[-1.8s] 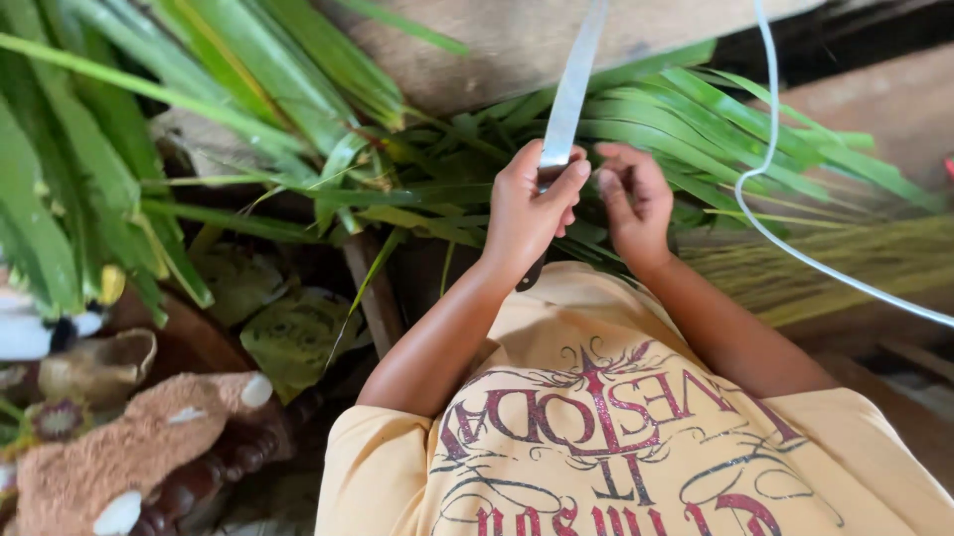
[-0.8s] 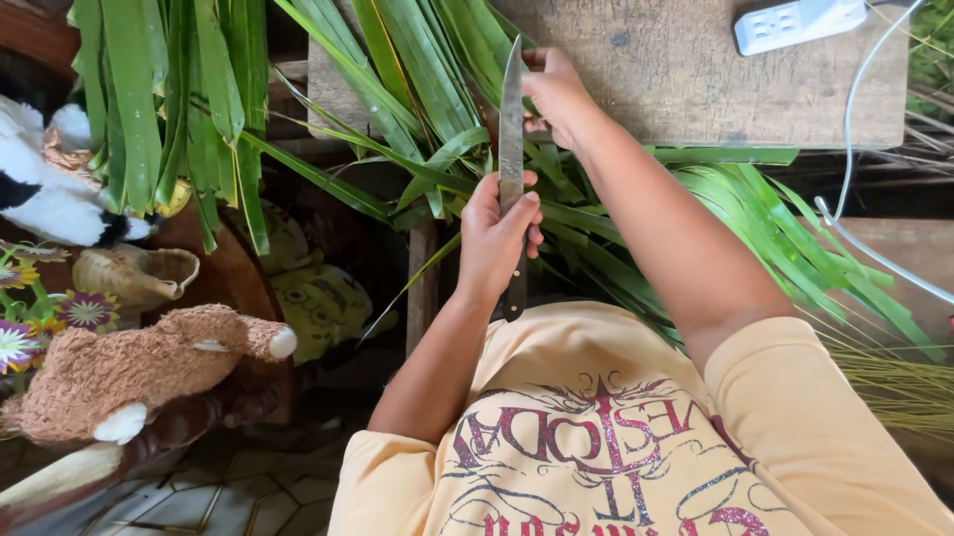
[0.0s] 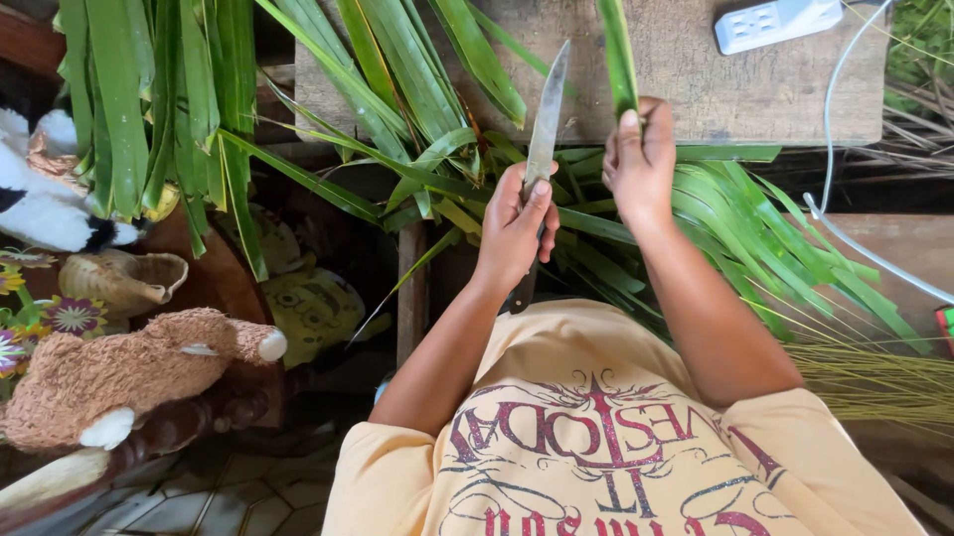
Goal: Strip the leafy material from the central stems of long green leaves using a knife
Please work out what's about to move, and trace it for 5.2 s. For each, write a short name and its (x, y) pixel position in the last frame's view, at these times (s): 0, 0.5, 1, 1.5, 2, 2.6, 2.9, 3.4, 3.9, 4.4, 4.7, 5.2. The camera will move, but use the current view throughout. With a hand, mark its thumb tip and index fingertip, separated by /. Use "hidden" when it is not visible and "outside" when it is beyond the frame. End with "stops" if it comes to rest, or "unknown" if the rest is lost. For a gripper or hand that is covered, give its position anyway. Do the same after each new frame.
black-handled knife: (538, 173) (549, 172) (579, 204) (594, 206) (590, 179) (586, 183) (568, 169) (540, 155) (510, 159) (534, 168) (495, 166) (510, 168)
long green palm leaf with central stem: (619, 57) (636, 73) (550, 88) (562, 94) (551, 91) (565, 106) (527, 103) (487, 110) (436, 118) (442, 125) (444, 140) (469, 146)
left hand: (545, 183)/(556, 169) (550, 184)/(564, 164) (582, 205)/(575, 171) (594, 209)/(593, 175) (585, 191)/(586, 158) (589, 196)/(584, 165) (569, 181)/(561, 151) (545, 172)/(528, 143) (516, 173)/(499, 145) (542, 184)/(527, 158) (501, 179)/(494, 157) (518, 185)/(507, 160)
right hand: (629, 112)/(627, 124) (650, 141)/(633, 137) (605, 192)/(594, 207) (617, 192)/(616, 200) (619, 204)/(609, 221) (600, 200)/(588, 192) (618, 214)/(607, 217) (621, 194)/(606, 188) (586, 186)/(585, 194) (544, 165)/(542, 167) (575, 174)/(577, 183) (543, 165)/(540, 167)

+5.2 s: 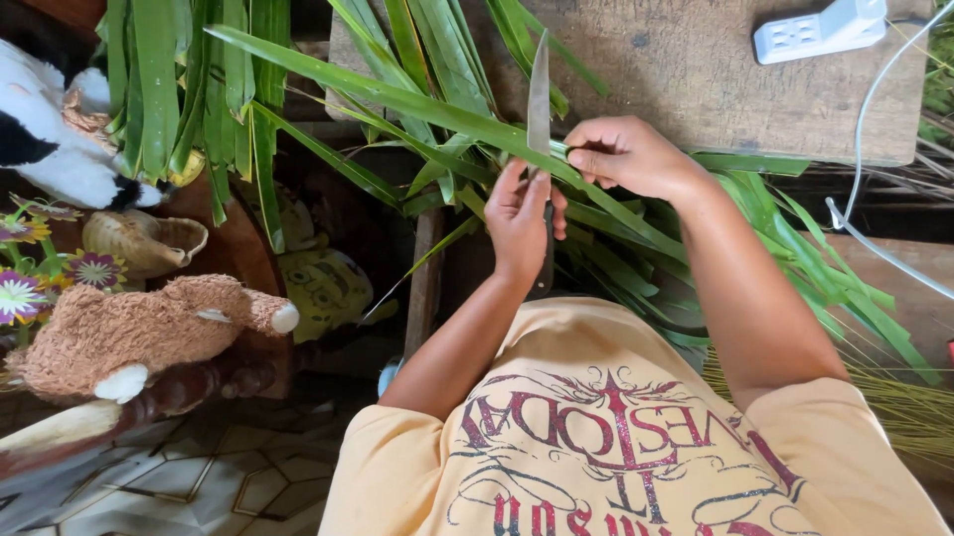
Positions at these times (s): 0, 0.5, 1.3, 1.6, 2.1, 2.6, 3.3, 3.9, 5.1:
black-handled knife: (538, 161) (508, 149) (530, 158) (530, 165) (483, 165) (547, 173) (584, 187) (520, 151) (574, 165)
long green palm leaf with central stem: (499, 136) (530, 144) (552, 167) (559, 162) (562, 147) (569, 164) (567, 145) (565, 146) (582, 156)
left hand: (544, 178)/(536, 153) (511, 167)/(506, 142) (534, 175)/(524, 135) (533, 183)/(521, 142) (490, 181)/(453, 143) (550, 188)/(563, 178) (582, 196)/(574, 149) (521, 157)/(514, 130) (576, 180)/(567, 127)
right hand: (571, 160)/(568, 162) (587, 157)/(577, 161) (528, 158)/(536, 164) (528, 167)/(546, 164) (547, 149)/(558, 142) (562, 162)/(547, 112) (591, 168)/(595, 176) (588, 163)/(587, 176) (584, 155)/(576, 151)

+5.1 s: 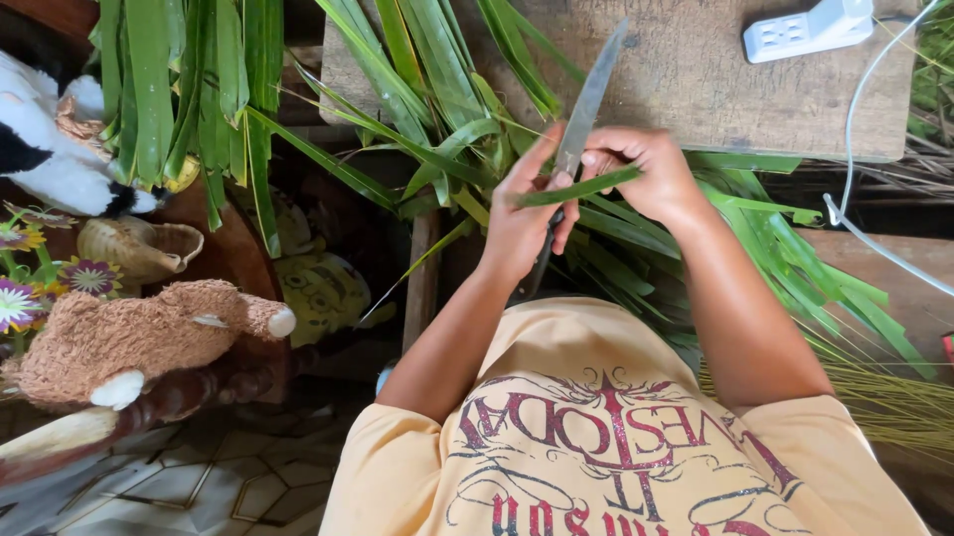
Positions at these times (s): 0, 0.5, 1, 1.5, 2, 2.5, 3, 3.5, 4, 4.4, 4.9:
black-handled knife: (566, 164) (506, 140) (545, 162) (554, 169) (546, 166) (576, 192) (568, 175) (536, 154) (539, 160) (551, 167) (513, 155)
long green palm leaf with central stem: (574, 155) (587, 138) (561, 146) (526, 123) (522, 123) (523, 128) (532, 122) (531, 126) (531, 128) (533, 133) (525, 140)
left hand: (568, 179)/(558, 127) (508, 154)/(489, 108) (544, 175)/(543, 142) (552, 181)/(536, 134) (544, 179)/(537, 136) (575, 196)/(565, 152) (566, 186)/(560, 152) (533, 168)/(523, 136) (537, 171)/(526, 137) (553, 180)/(541, 147) (517, 162)/(500, 133)
right hand: (576, 154)/(569, 150) (620, 166)/(616, 167) (610, 183)/(608, 183) (610, 170)/(605, 170) (596, 174)/(595, 173) (586, 169)/(590, 167) (573, 170)/(585, 181) (577, 178)/(583, 190) (589, 180)/(581, 171) (589, 175)/(578, 156) (603, 183)/(594, 171)

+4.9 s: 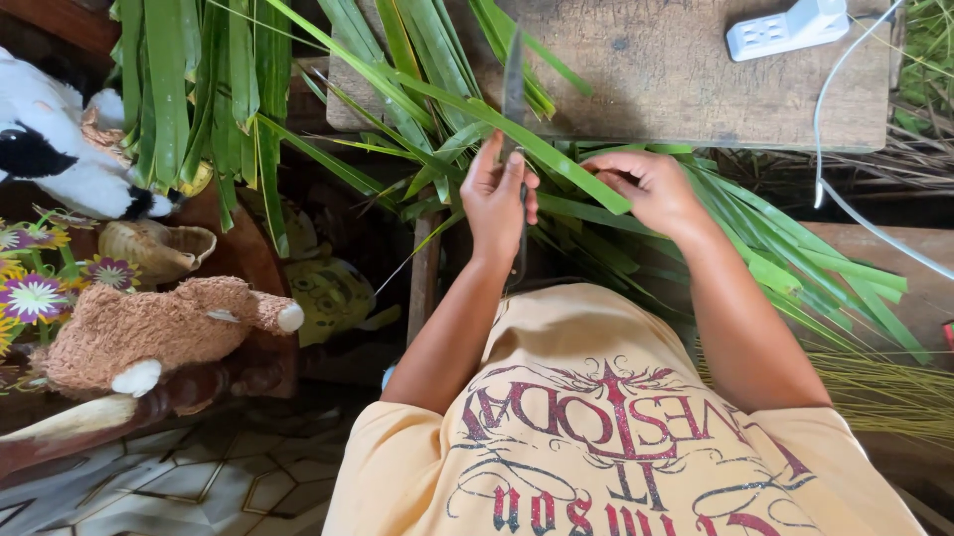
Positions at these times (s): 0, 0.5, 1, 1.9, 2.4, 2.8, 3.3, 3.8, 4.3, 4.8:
black-handled knife: (511, 152) (529, 148) (530, 139) (482, 97) (471, 96) (541, 133) (552, 153) (586, 183) (575, 169) (547, 153)
long green palm leaf with central stem: (522, 137) (533, 131) (529, 118) (534, 123) (528, 142) (556, 134) (542, 115) (549, 120) (554, 121) (542, 117)
left hand: (515, 157)/(499, 131) (529, 159)/(515, 133) (530, 148)/(518, 121) (486, 103)/(463, 67) (478, 103)/(446, 60) (543, 141)/(542, 117) (552, 156)/(554, 133) (586, 185)/(587, 151) (578, 168)/(580, 156) (549, 152)/(540, 129)
right hand: (598, 177)/(589, 165) (581, 160)/(572, 157) (575, 140)/(564, 132) (619, 175)/(610, 168) (598, 193)/(600, 203) (591, 181)/(583, 171) (588, 177)/(587, 183) (600, 156)/(600, 160) (588, 154)/(607, 177) (606, 158)/(608, 175)

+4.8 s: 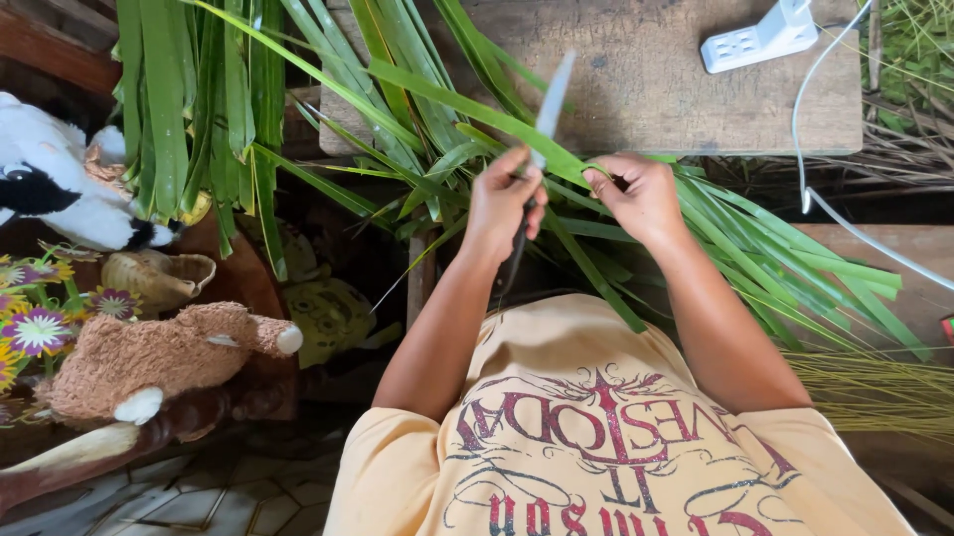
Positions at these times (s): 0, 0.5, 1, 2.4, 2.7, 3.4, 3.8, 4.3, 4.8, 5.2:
black-handled knife: (532, 170) (518, 158) (501, 152) (522, 160) (540, 169) (560, 183) (507, 157) (501, 157) (540, 173) (551, 183)
long green palm leaf with central stem: (525, 136) (519, 139) (519, 149) (514, 138) (514, 134) (510, 122) (506, 137) (506, 144) (497, 124) (502, 116)
left hand: (533, 169)/(525, 147) (521, 162)/(508, 140) (505, 156)/(491, 135) (524, 166)/(511, 137) (543, 173)/(534, 137) (561, 186)/(551, 145) (509, 159)/(494, 125) (503, 161)/(486, 134) (545, 175)/(529, 137) (549, 182)/(536, 144)
right hand: (589, 172)/(592, 188) (582, 192)/(572, 171) (580, 186)/(572, 181) (574, 180)/(568, 174) (586, 178)/(581, 182) (584, 168)/(569, 170) (590, 179)/(577, 175) (586, 186)/(570, 178) (580, 177)/(568, 166) (591, 178)/(580, 169)

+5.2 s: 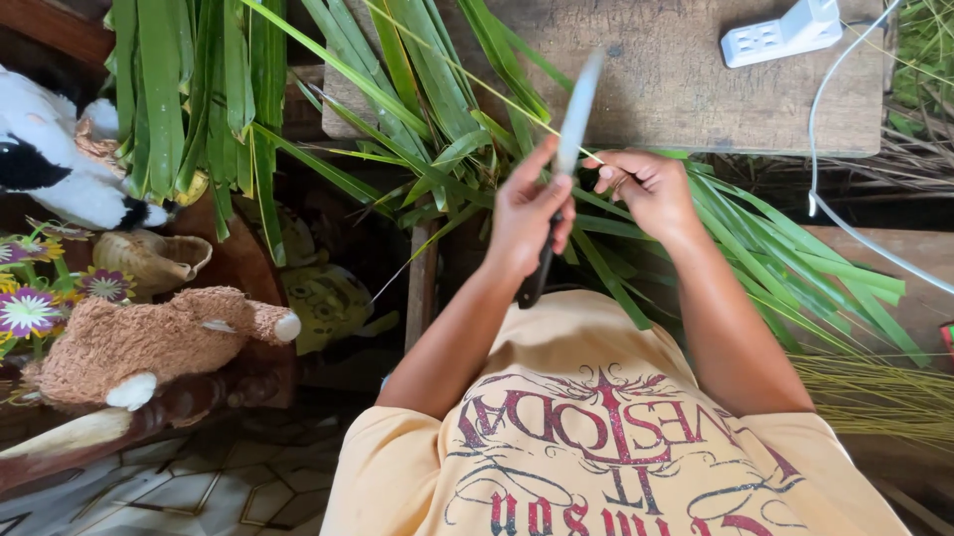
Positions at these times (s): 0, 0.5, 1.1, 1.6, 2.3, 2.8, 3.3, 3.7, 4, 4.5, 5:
black-handled knife: (562, 176) (546, 157) (567, 184) (568, 190) (574, 193) (578, 183) (560, 171) (576, 192) (570, 184) (553, 166) (552, 163)
long green palm leaf with central stem: (514, 104) (515, 113) (531, 105) (535, 97) (541, 102) (538, 97) (541, 96) (530, 110) (527, 123) (525, 118) (530, 116)
left hand: (560, 174)/(549, 134) (550, 165)/(535, 128) (577, 190)/(569, 152) unknown
right hand: (602, 171)/(591, 161) (596, 172)/(587, 160) (583, 152)/(579, 175) (586, 151)/(588, 178) (588, 157)/(590, 183) (588, 155)/(587, 180) (595, 159)/(587, 159) (590, 165)/(586, 166) (590, 164)/(587, 166) (595, 163)/(590, 161) (604, 164)/(597, 160)

